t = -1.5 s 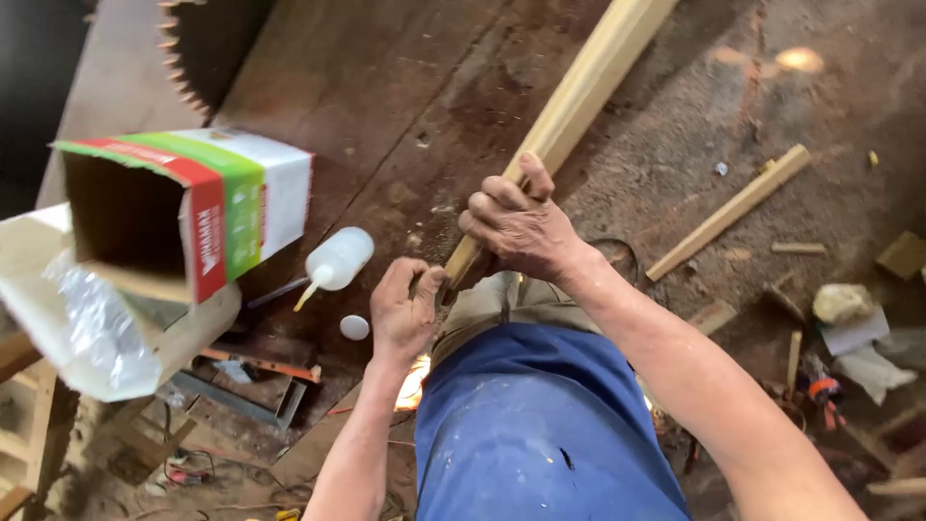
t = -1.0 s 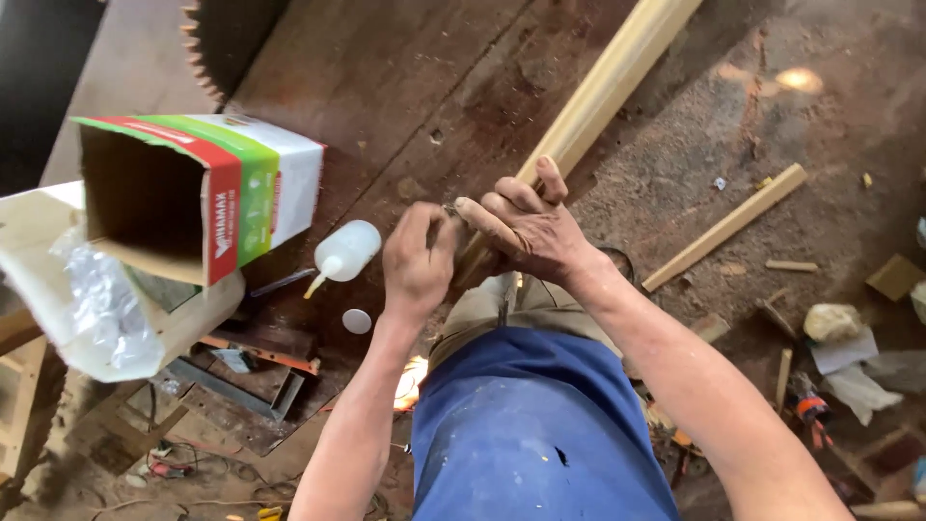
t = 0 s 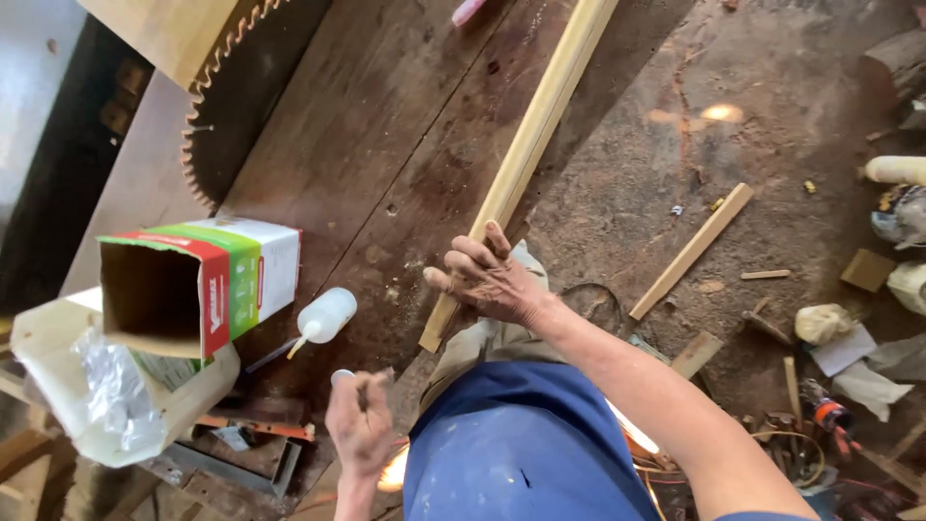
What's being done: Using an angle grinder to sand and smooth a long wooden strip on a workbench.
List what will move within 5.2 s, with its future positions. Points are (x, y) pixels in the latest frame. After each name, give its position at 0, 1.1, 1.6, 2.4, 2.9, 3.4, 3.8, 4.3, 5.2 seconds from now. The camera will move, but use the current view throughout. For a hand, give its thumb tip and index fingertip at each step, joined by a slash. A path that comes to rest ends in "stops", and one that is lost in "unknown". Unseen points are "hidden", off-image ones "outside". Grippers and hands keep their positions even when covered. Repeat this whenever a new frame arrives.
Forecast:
long wooden strip: (535, 130) (542, 146) (542, 139) (544, 131) (581, 41) outside (531, 68) (499, 157) (489, 210)
folded grey-blue sandpaper: hidden hidden hidden hidden outside outside (488, 199) (384, 327) (414, 328)
left hand: (379, 378)/(376, 388) (434, 301)/(433, 306) (427, 303)/(425, 312) (414, 318)/(414, 331) (372, 388)/(359, 365) (438, 300)/(412, 269) (472, 271)/(462, 245) (379, 329)/(382, 336) (412, 332)/(406, 349)
right hand: (466, 279)/(434, 273) (524, 233)/(469, 201) (523, 239)/(472, 201) (514, 241)/(469, 202) (501, 252)/(455, 219) outside (500, 207)/(498, 192) (478, 142)/(492, 65) (501, 150)/(488, 133)

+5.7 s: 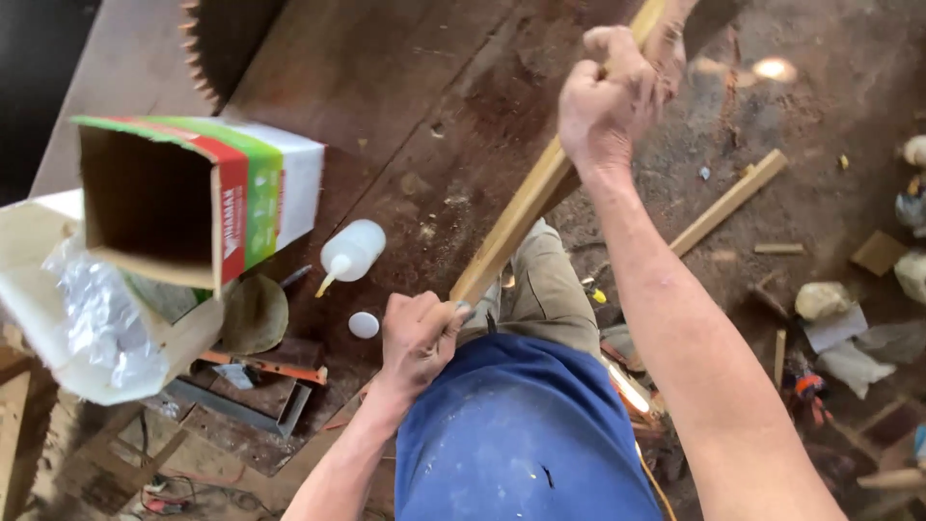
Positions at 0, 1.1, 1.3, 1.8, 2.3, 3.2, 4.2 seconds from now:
long wooden strip: (567, 148) (567, 160) (561, 164) (567, 152) (576, 146) (584, 124) (617, 70)
folded grey-blue sandpaper: (462, 308) (491, 295) (468, 310) (474, 301) (465, 309) (457, 308) hidden
left hand: (466, 309)/(457, 319) (493, 297)/(479, 314) (463, 303)/(469, 319) (473, 300)/(468, 316) (465, 302)/(452, 329) (461, 297)/(448, 326) (534, 203)/(516, 222)
right hand: (597, 69)/(586, 50) (591, 77)/(580, 65) (593, 77)/(580, 65) (592, 78)/(578, 70) (596, 82)/(583, 69) (595, 71)/(574, 69) (592, 70)/(571, 63)

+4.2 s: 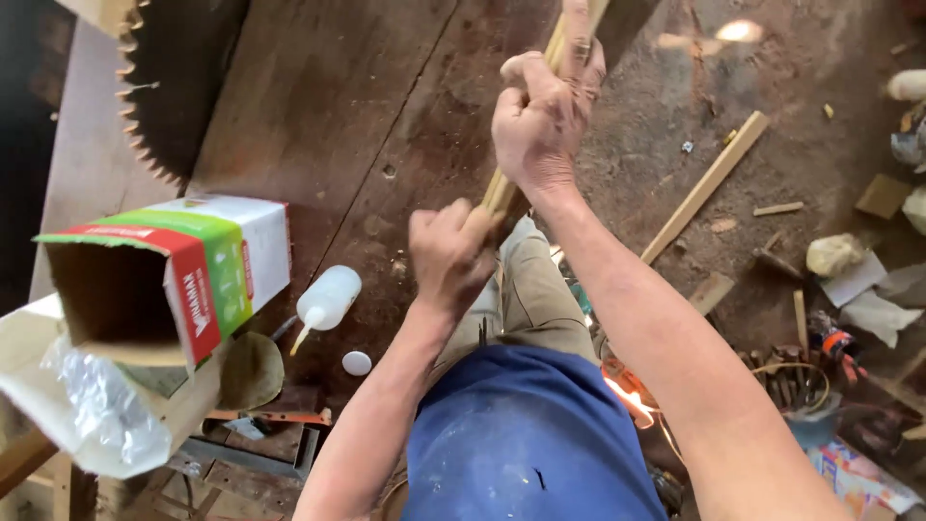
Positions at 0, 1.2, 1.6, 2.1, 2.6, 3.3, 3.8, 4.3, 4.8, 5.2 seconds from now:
long wooden strip: (547, 87) (580, 40) (579, 32) (575, 26) outside outside outside outside (543, 48) (523, 179)
folded grey-blue sandpaper: hidden hidden hidden hidden hidden (491, 221) (473, 267) outside stops
left hand: (490, 225)/(478, 245) (485, 219)/(477, 243) (484, 218)/(478, 238) (472, 241)/(469, 247) (492, 221)/(478, 236) (481, 198)/(487, 204) (470, 240)/(469, 263) (477, 107)/(423, 71) (422, 329)/(404, 309) (523, 238)/(476, 225)
right hand: (527, 88)/(505, 85) (524, 97)/(503, 85) (525, 104)/(501, 89) (526, 100)/(503, 89) (523, 117)/(506, 85) outside outside outside (576, 86)/(523, 29) (552, 123)/(493, 115)

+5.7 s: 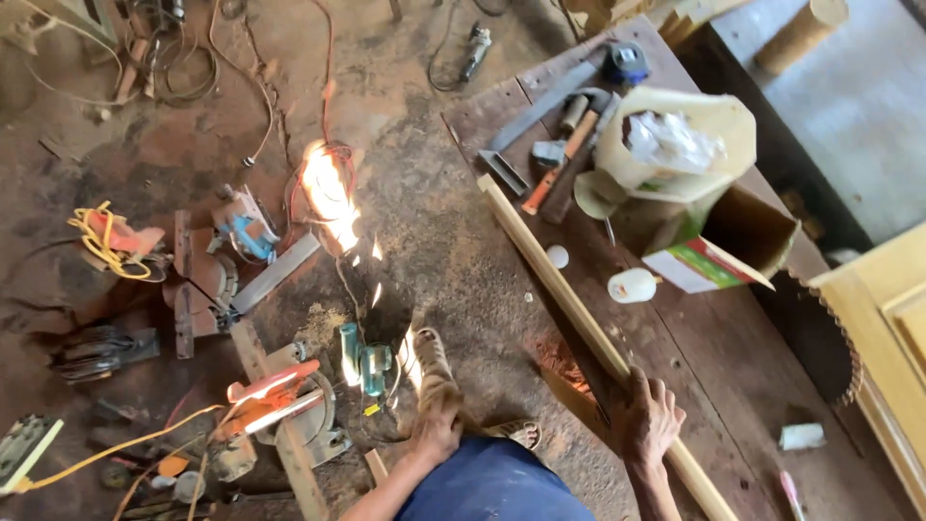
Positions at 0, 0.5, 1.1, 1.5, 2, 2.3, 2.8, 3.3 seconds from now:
long wooden strip: (615, 365) (464, 191) (464, 191) (464, 191) (464, 191) (464, 191) hidden hidden
left hand: (461, 416)/(464, 396) (377, 344)/(380, 338) (375, 447)/(383, 432) (406, 427)/(415, 432) (351, 378)/(358, 369) unknown
right hand: (621, 396)/(631, 371) (479, 351)/(477, 356) (426, 298)/(426, 304) (436, 303)/(439, 305) (396, 273)/(398, 270) (393, 230)/(377, 232) (385, 65)/(374, 59) (436, 87)/(441, 94)

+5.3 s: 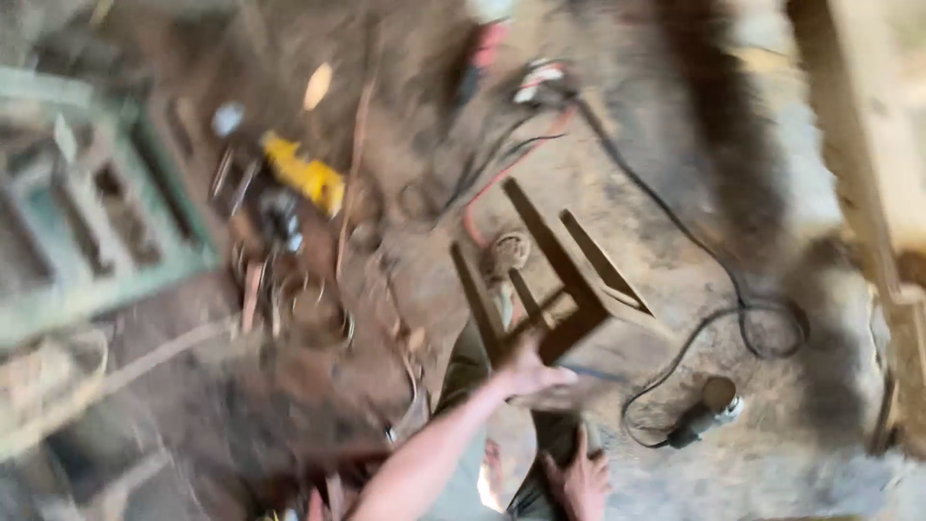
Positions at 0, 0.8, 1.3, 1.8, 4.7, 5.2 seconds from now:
small wooden stool: (576, 316) (371, 407) (335, 447) (329, 418) hidden hidden
red angle grinder: (483, 51) (483, 51) (483, 51) (483, 51) hidden outside
left hand: (575, 376)/(552, 331) (328, 437)/(325, 429) (290, 476)/(291, 479) (303, 417)/(314, 418) unknown

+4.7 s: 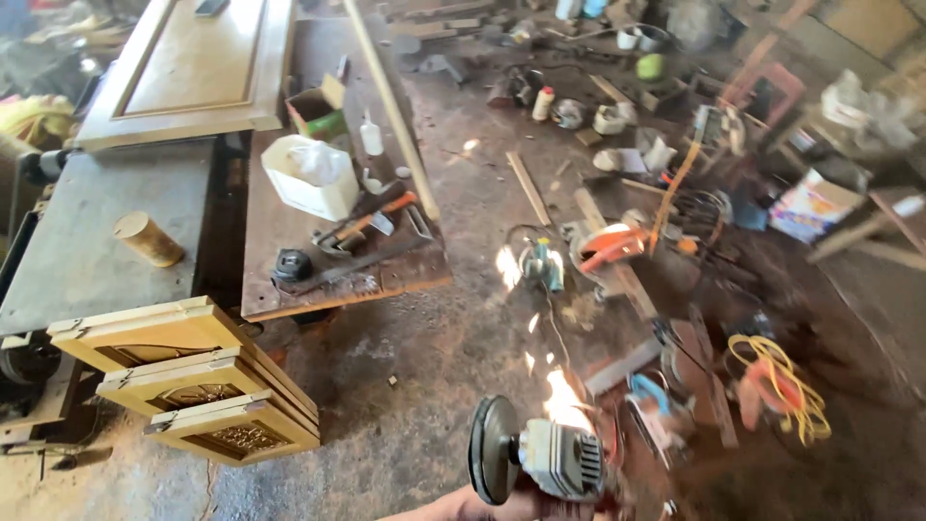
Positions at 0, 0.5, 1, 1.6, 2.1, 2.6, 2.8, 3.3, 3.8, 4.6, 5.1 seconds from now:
red angle grinder: hidden (545, 246) (507, 125) outside (444, 9) (443, 42) (455, 75) (448, 144) (446, 161) (442, 160) (428, 92)

